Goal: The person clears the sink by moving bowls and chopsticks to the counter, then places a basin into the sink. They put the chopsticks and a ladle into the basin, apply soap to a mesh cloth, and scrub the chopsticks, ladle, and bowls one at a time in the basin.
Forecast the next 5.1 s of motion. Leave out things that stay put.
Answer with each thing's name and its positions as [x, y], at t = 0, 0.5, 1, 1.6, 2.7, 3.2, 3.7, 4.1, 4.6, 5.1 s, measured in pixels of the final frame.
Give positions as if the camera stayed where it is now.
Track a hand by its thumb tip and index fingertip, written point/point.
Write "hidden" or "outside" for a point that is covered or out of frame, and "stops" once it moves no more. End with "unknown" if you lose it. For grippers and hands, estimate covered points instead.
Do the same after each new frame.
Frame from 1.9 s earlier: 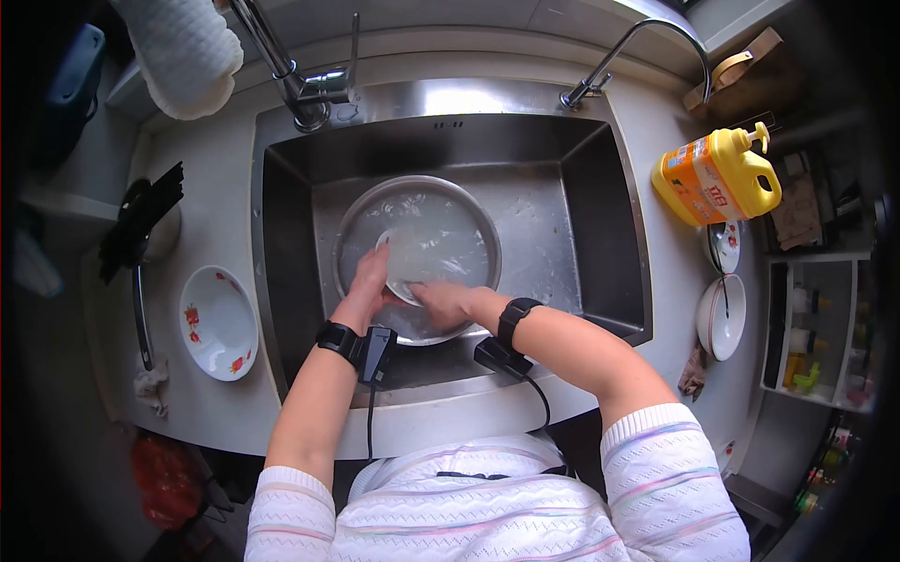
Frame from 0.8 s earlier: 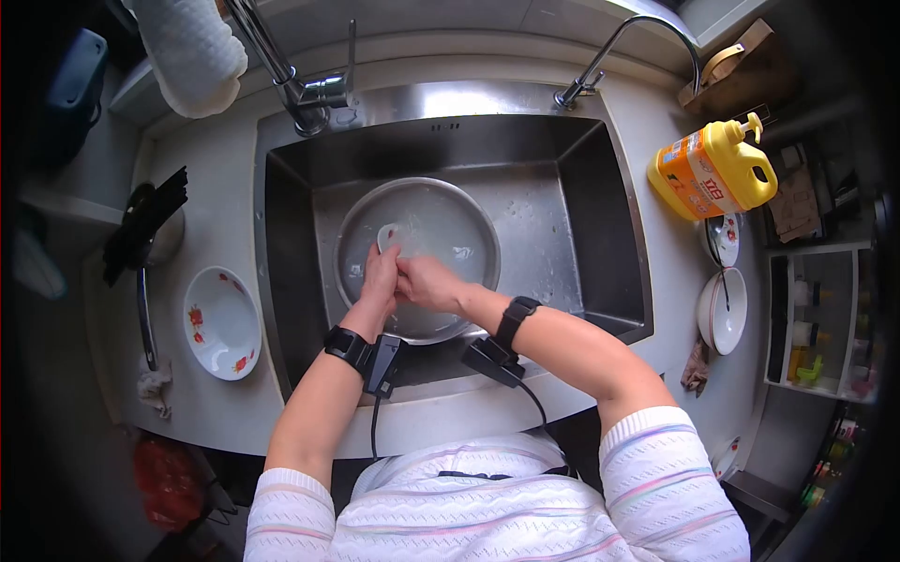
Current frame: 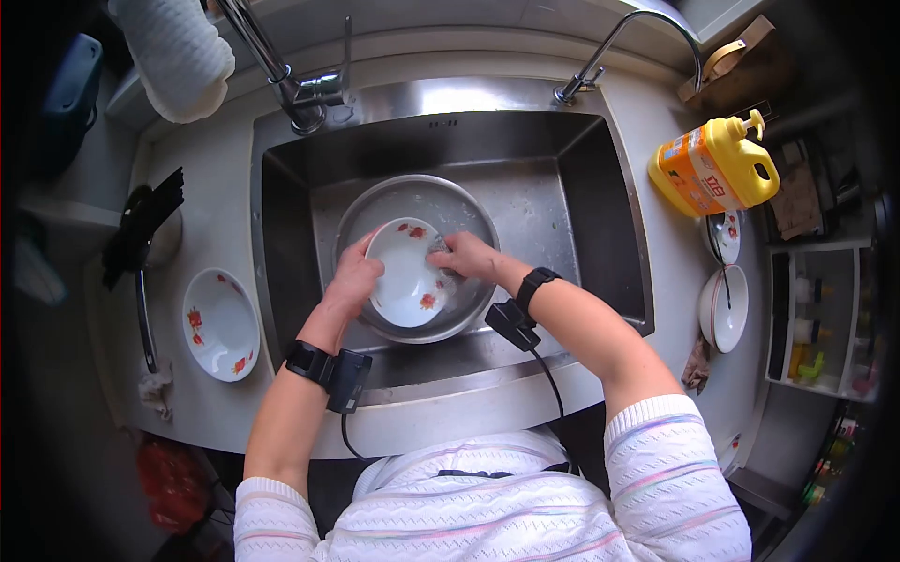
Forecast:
white bowl with red flowers: [409, 271] [401, 252] [402, 268] [387, 260] [217, 326] stops
white bowl with red flowers: hidden hidden hidden hidden [728, 457] [728, 457] [728, 453] [729, 448] [759, 416] [606, 350]
white bowl with red flowers: hidden hidden hidden hidden [692, 480] [702, 441] [715, 417] [703, 418] [679, 293] [685, 282]
long steel ladle: hidden hidden hidden hidden [700, 479] [706, 447] [721, 414] [704, 432] [693, 304] [685, 306]
gray mesh cloth: [442, 253] [396, 265] [446, 257] [448, 285] hidden hidden hidden hidden hidden [508, 290]
left hand: [386, 272]/[397, 234] [386, 243]/[389, 245] [373, 259]/[388, 228] [338, 269]/[360, 243] [182, 316]/[160, 308] [634, 387]/[648, 374] [711, 418]/[707, 408] [699, 416]/[699, 402] [666, 297]/[664, 285] [587, 346]/[588, 311]
right hand: [429, 262]/[433, 256] [400, 276]/[388, 246] [453, 263]/[443, 253] [461, 276]/[451, 268] [699, 491]/[699, 488] [706, 467]/[699, 466] [717, 463]/[713, 459] [719, 463]/[717, 458] [753, 435]/[754, 426] [640, 354]/[625, 342]

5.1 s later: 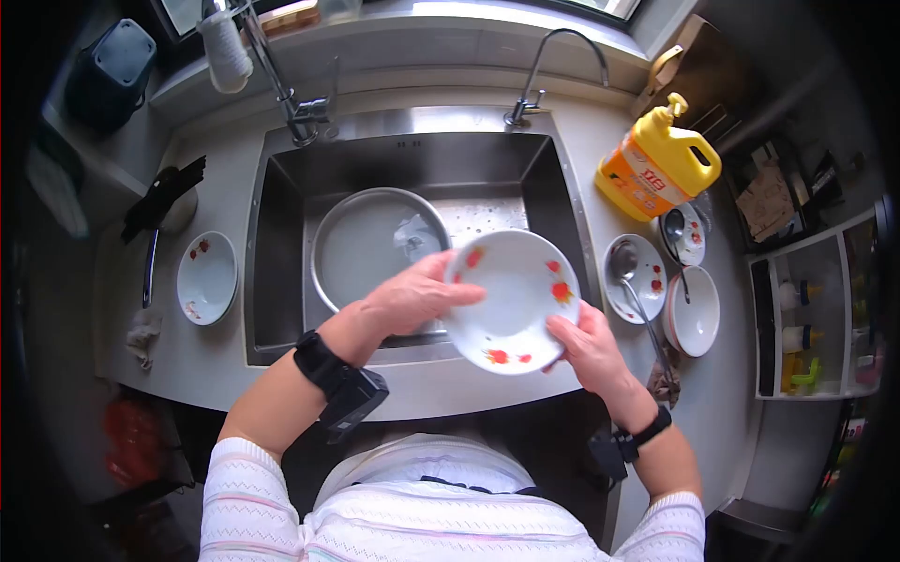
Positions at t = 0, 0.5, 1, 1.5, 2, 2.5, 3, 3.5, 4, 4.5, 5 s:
white bowl with red flowers: [509, 301] [344, 251] [367, 250] [374, 250] [361, 258] [355, 251] [363, 251] [357, 245] [363, 247] [378, 269] [366, 254]
gray mesh cloth: [413, 236] [390, 250] [375, 255] [362, 268] [352, 263] [357, 262] [370, 262] [373, 250] [354, 255] [375, 227] [395, 244]
left hand: [482, 288]/[494, 269] [324, 253]/[327, 224] [351, 242]/[354, 244] [355, 243]/[351, 238] [351, 245]/[353, 244] [341, 239]/[343, 238] [346, 244]/[350, 237] [346, 239]/[352, 234] [341, 237]/[344, 231] [354, 250]/[363, 243] [345, 250]/[348, 233]
right hand: [554, 315]/[543, 308] [405, 272]/[401, 258] [366, 289]/[356, 260] [372, 296]/[361, 279] [360, 282]/[355, 280] [367, 286]/[366, 284] [382, 291]/[377, 283] [373, 277]/[370, 276] [366, 283]/[362, 275] [387, 248]/[386, 241] [396, 260]/[413, 264]

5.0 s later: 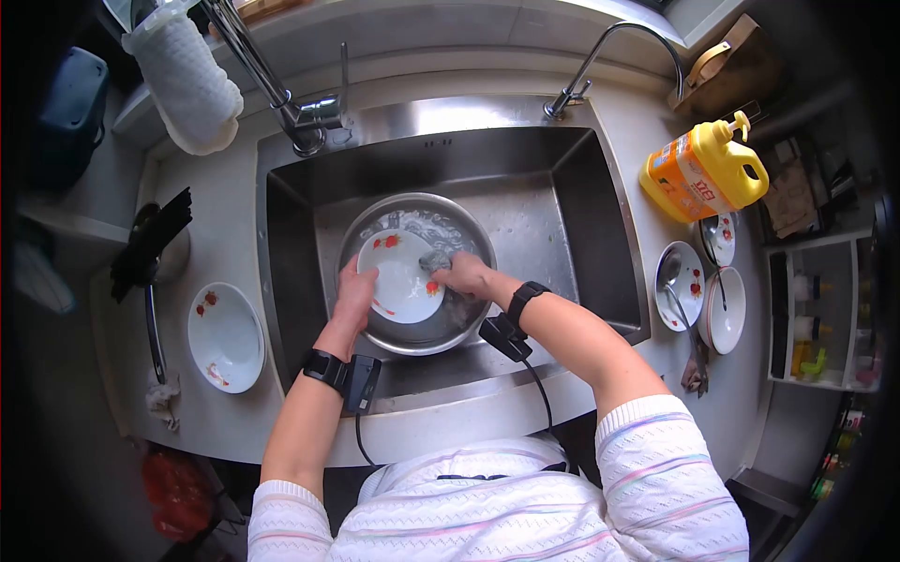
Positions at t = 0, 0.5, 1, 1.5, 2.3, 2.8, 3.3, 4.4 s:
white bowl with red flowers: [401, 275] [419, 270] [422, 275] [422, 275] [422, 275] [422, 275] [422, 275] [422, 247]
gray mesh cloth: [437, 266] [470, 259] [488, 263] [574, 261] [723, 163] [732, 159] [689, 204] [415, 258]
left hand: [377, 275]/[376, 252] [387, 276]/[380, 246] [472, 258]/[471, 254] [566, 244]/[570, 238] [712, 141]/[722, 146] [722, 132]/[731, 135] [683, 170]/[690, 180] [395, 262]/[401, 257]
right hand: [436, 278]/[451, 277] [472, 253]/[466, 251] [497, 257]/[491, 265] [592, 249]/[570, 238] [753, 164]/[750, 116] [744, 158]/[747, 115] [753, 176]/[751, 133] [417, 301]/[408, 283]

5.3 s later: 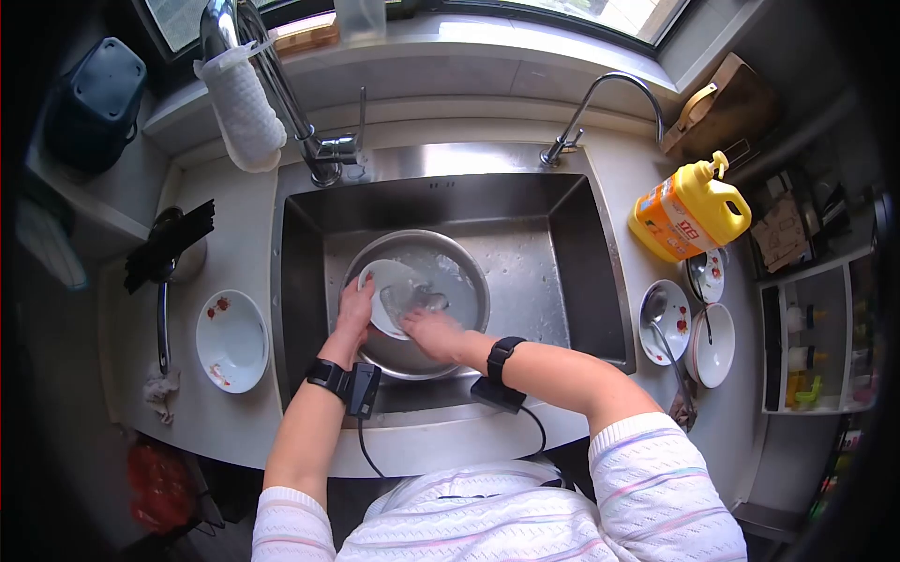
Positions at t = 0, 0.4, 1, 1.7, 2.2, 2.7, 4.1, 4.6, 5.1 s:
white bowl with red flowers: [391, 296] [396, 294] [406, 307] [409, 313] [419, 306] [402, 271] [393, 296] [407, 298] [397, 299]
gray mesh cloth: [413, 299] [404, 305] [430, 289] [423, 282] [427, 270] [424, 300] [437, 301] [418, 319] [404, 307]
left hand: [374, 282]/[370, 272] [369, 279]/[373, 270] [380, 299]/[388, 267] [385, 299]/[406, 273] [387, 298]/[402, 271] [370, 276]/[377, 246] [367, 293]/[371, 273] [385, 286]/[387, 288] [388, 280]/[389, 284]
right hand: [411, 331]/[407, 327] [404, 335]/[401, 330] [419, 282]/[427, 281] [433, 284]/[431, 278] [433, 270]/[431, 264] [420, 283]/[417, 289] [436, 292]/[442, 290] [422, 333]/[414, 322] [415, 325]/[416, 320]

